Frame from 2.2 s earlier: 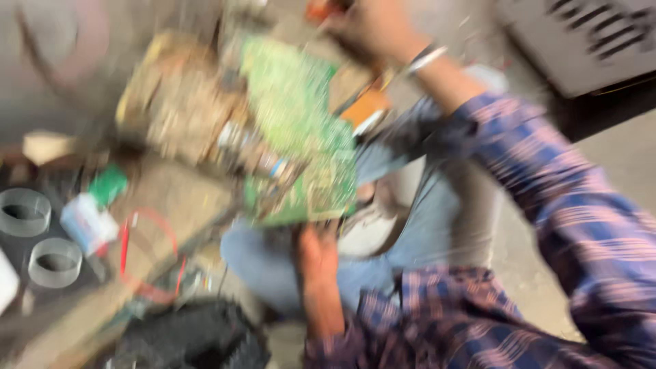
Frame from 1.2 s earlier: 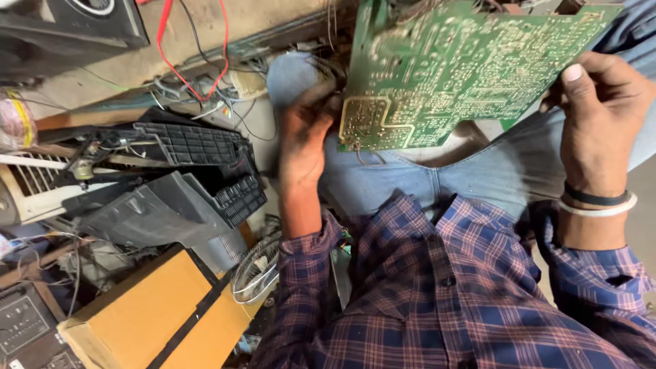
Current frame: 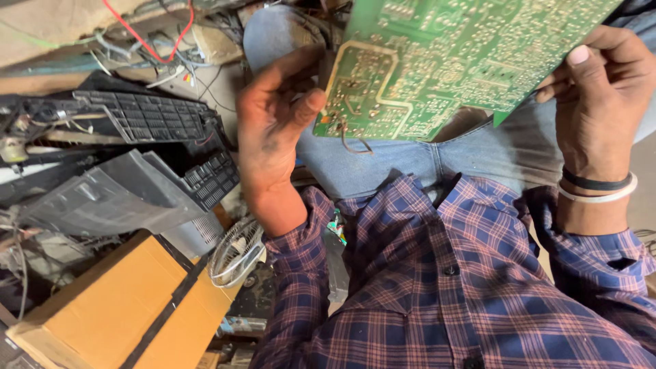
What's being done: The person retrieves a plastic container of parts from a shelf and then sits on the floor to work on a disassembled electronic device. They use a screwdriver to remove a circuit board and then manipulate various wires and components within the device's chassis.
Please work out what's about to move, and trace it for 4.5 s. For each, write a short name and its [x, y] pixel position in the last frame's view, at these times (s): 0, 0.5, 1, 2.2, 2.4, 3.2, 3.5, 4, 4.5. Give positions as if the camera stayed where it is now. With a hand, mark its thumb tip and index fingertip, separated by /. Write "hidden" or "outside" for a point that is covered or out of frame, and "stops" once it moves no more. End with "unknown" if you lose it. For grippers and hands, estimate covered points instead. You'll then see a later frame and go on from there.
large green circuit board with components and wires: [461, 56] [458, 54] [460, 53] [465, 38] [481, 30] [467, 33] [474, 46] [473, 46] [455, 50]
left hand: [320, 98]/[314, 55] [313, 100]/[306, 54] [330, 93]/[320, 55] [322, 93]/[317, 52] [327, 88]/[322, 51] [314, 81]/[316, 52] [307, 99]/[310, 69] [310, 98]/[312, 65] [322, 61]/[317, 31]
right hand: [578, 55]/[571, 55] [566, 58]/[554, 58] [575, 58]/[566, 58] [587, 38]/[579, 39] [596, 32]/[585, 32] [578, 35]/[577, 39] [586, 50]/[583, 50] [577, 49]/[576, 47] [549, 76]/[567, 71]

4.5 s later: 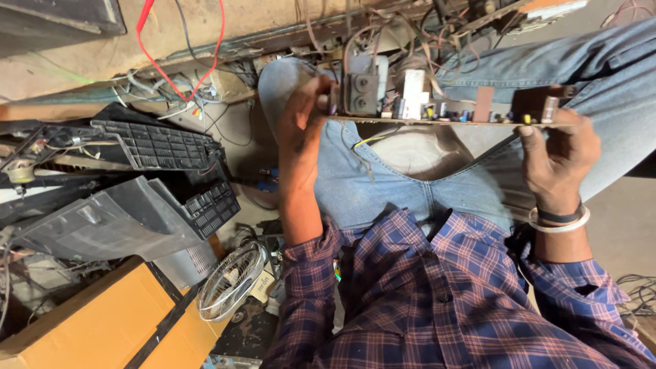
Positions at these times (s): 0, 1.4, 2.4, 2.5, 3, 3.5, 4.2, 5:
large green circuit board with components and wires: [443, 103] [432, 43] [412, 9] [413, 6] outside stops
left hand: [327, 105]/[323, 80] [314, 56]/[288, 28] [316, 38]/[309, 18] [310, 36]/[303, 15] [412, 1]/outside [316, 19]/[313, 18] [303, 31]/[299, 27] [409, 20]/outside
right hand: [526, 127]/[541, 123] [535, 24]/[564, 32] [523, 48]/outside [519, 50]/[525, 5] [557, 29]/[576, 10] [579, 12]/[589, 15] [587, 10]/[594, 14] [576, 14]/[579, 10]

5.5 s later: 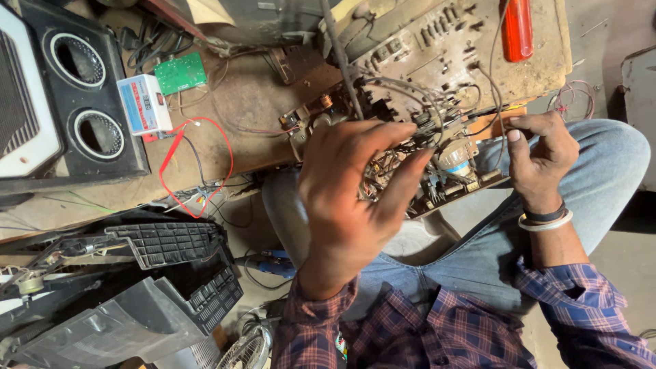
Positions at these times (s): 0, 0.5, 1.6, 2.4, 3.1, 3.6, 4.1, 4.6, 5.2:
left hand: [428, 156]/[403, 131] [457, 123]/[425, 128] [351, 108]/[334, 106] [365, 58]/[350, 42] [144, 146]/[173, 134] [227, 96]/[212, 103] [232, 101]/[224, 105] stops
right hand: [514, 128]/[515, 126] [517, 128]/[519, 126] [518, 125]/[522, 128] [518, 126]/[523, 126] [519, 127]/[521, 129] [512, 130]/[515, 129] [544, 128]/[546, 125] [456, 157]/[470, 138] [437, 137]/[463, 132]

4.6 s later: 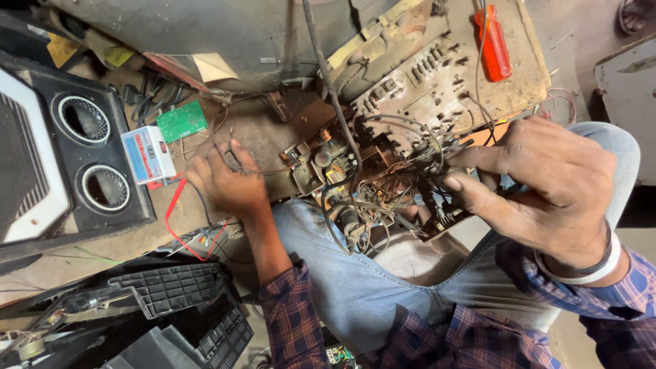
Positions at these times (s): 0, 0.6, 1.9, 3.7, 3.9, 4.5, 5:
left hand: [233, 142]/[225, 149] [235, 141]/[226, 146] [233, 142]/[224, 147] [373, 177]/[346, 160] [363, 147]/[341, 158] [385, 148]/[401, 127] [348, 174]/[299, 139]
right hand: [458, 178]/[469, 159] [439, 161]/[462, 154] [433, 161]/[416, 134] unknown

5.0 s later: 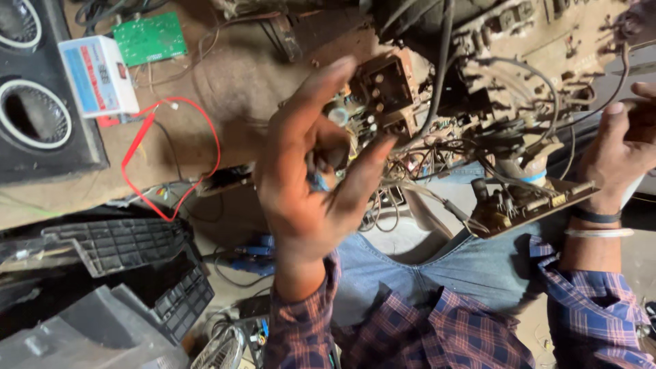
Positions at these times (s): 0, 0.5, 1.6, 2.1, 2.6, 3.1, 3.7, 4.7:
left hand: [385, 139]/[334, 81] [322, 177]/[267, 136] [471, 130]/[476, 95] [436, 131]/[419, 113] [440, 127]/[426, 107] [435, 129]/[418, 112] [426, 157]/[360, 103] [179, 94]/[204, 110]
right hand: [617, 105]/[632, 93] [604, 107]/[620, 99] [598, 110]/[617, 102] [598, 108]/[610, 96] [521, 131]/[540, 100] [626, 107]/[629, 91] [621, 91]/[626, 77] [645, 87]/[640, 83]

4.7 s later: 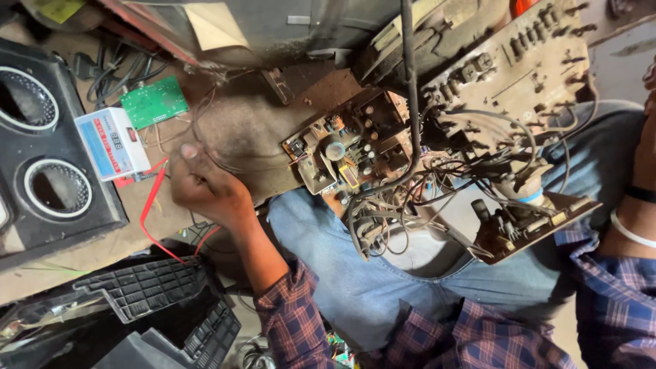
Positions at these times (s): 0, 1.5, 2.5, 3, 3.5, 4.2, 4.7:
left hand: [185, 149]/[210, 157] [184, 162]/[212, 154] [168, 189]/[203, 180] [156, 187]/[191, 179] [151, 187]/[184, 176] [173, 178]/[206, 163] [188, 178]/[210, 155]
right hand: [644, 71]/[638, 67] [614, 73]/[615, 72] [608, 84]/[598, 84] unknown

